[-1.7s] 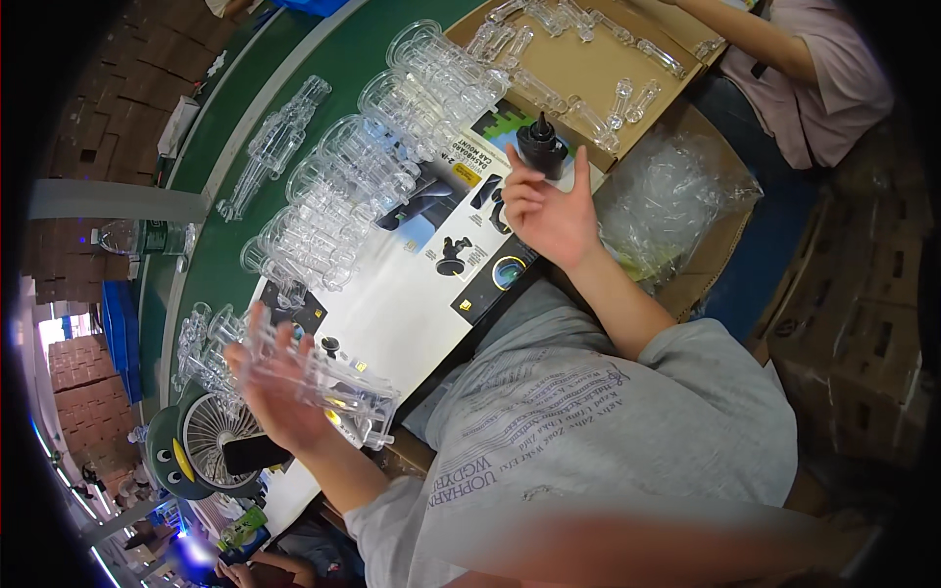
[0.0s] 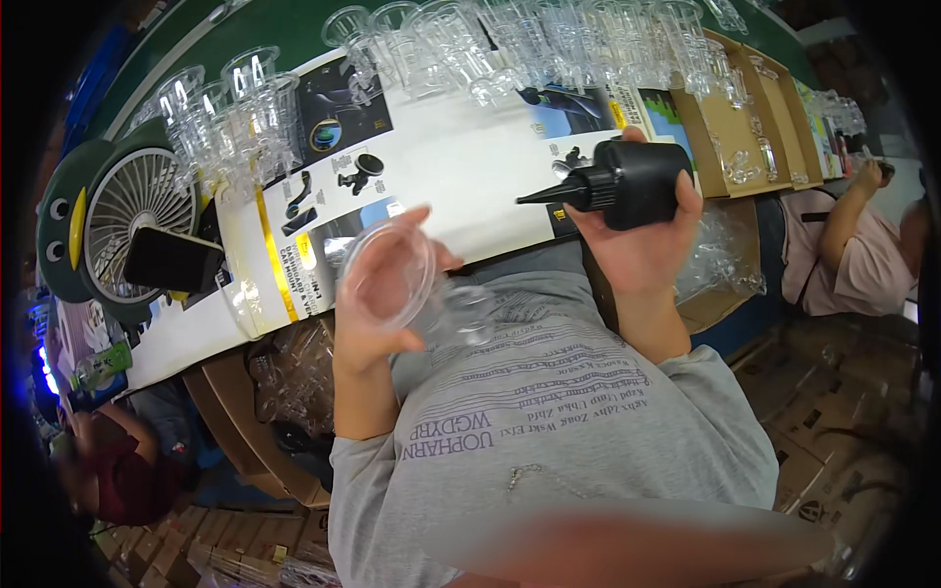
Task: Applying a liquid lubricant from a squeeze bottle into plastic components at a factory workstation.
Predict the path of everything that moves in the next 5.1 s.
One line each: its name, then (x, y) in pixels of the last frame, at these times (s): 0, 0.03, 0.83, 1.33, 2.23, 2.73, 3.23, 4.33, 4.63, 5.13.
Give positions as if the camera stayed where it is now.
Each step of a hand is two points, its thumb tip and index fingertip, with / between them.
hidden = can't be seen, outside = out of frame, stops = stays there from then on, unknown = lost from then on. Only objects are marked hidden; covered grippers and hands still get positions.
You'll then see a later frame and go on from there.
black squeeze bottle: (629, 185) (627, 186) (641, 281) (627, 276) (630, 270) (632, 263) (632, 259) (627, 256) stops
clear plastic component with round flange: (412, 291) (402, 297) (395, 281) (393, 292) (393, 296) (396, 298) (398, 298) (392, 306) (392, 305) (396, 312)
left hand: (420, 326)/(411, 208) (414, 338)/(410, 215) (440, 272)/(391, 219) (435, 273)/(390, 235) (440, 277)/(388, 241) (438, 285)/(384, 241) (450, 309)/(387, 255) (432, 344)/(371, 276) (418, 343)/(362, 266) (400, 338)/(367, 274)
right hand: (696, 178)/(622, 122) (692, 175)/(620, 123) (657, 312)/(648, 219) (640, 287)/(614, 203) (647, 284)/(625, 199) (651, 278)/(627, 187) (659, 270)/(628, 182) (656, 261)/(614, 176) (655, 260)/(615, 176) (649, 266)/(608, 179)

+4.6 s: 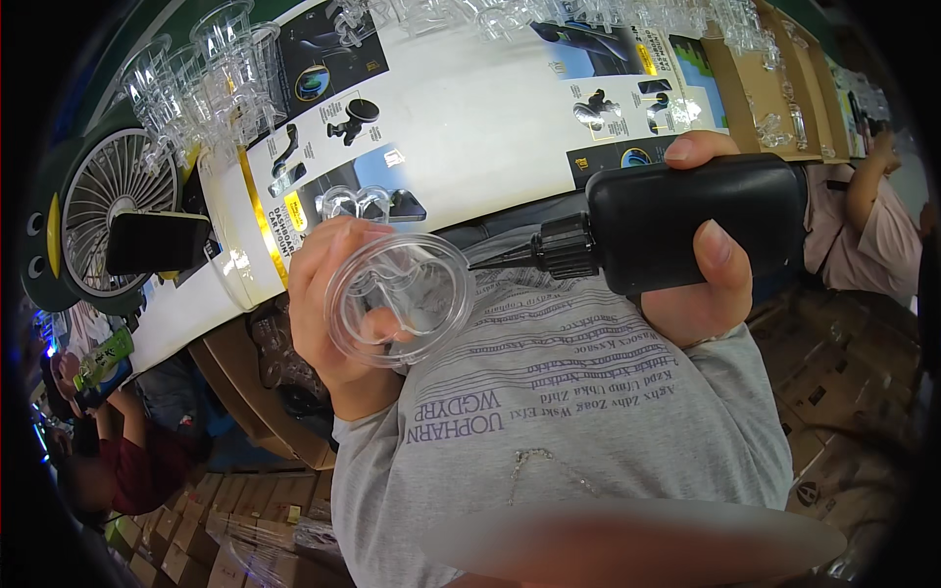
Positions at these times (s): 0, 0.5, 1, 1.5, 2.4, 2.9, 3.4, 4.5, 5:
black squeeze bottle: (673, 228) (668, 229) (667, 231) (667, 232) (660, 242) (659, 244) (653, 245) (661, 237) (684, 111)
clear plastic component with round flange: (388, 278) (394, 286) (397, 297) (404, 313) (411, 334) (418, 340) (429, 346) (424, 341) (384, 296)
left hand: (421, 323)/(352, 232) (398, 320)/(358, 241) (387, 325)/(364, 247) (386, 322)/(393, 255) (387, 327)/(438, 284) (407, 327)/(454, 296) (429, 330)/(464, 303) (421, 329)/(455, 301) (366, 276)/(409, 258)
right hand: (710, 239)/(662, 127) (703, 245)/(654, 131) (702, 245)/(651, 131) (702, 247)/(644, 136) (684, 258)/(632, 152) (686, 266)/(631, 158) (677, 269)/(620, 164) (685, 246)/(622, 154) (693, 155)/(628, 113)

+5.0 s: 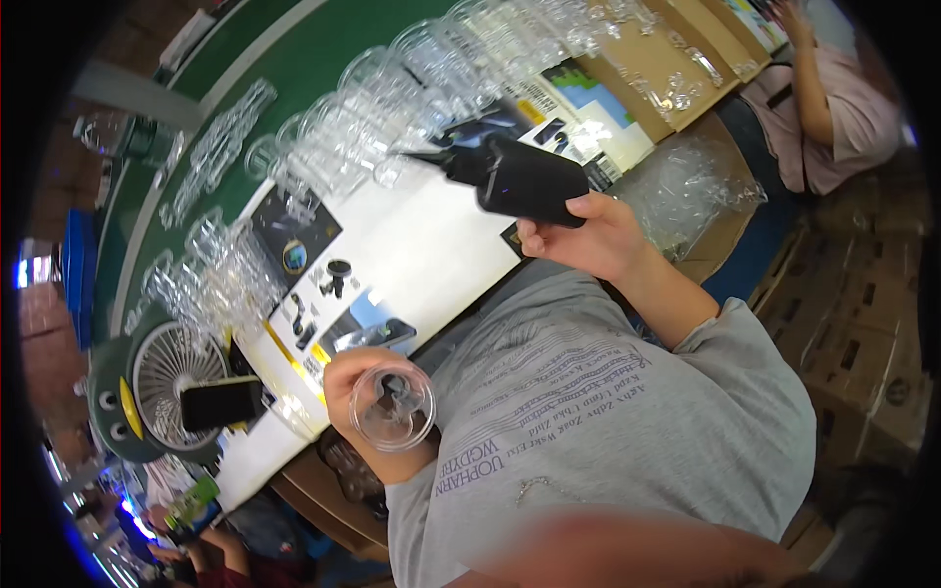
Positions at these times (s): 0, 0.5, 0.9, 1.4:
black squeeze bottle: (523, 181) (652, 118) (627, 114) (632, 112)
clear plastic component with round flange: (391, 403) (390, 381) (394, 378) (427, 326)
left hand: (369, 395)/(404, 370) (368, 371)/(389, 346) (319, 407)/(356, 370) (404, 309)/(381, 294)
right hand: (578, 191)/(516, 186) (630, 133)/(640, 111) (604, 135)/(628, 118) (569, 275)/(577, 212)

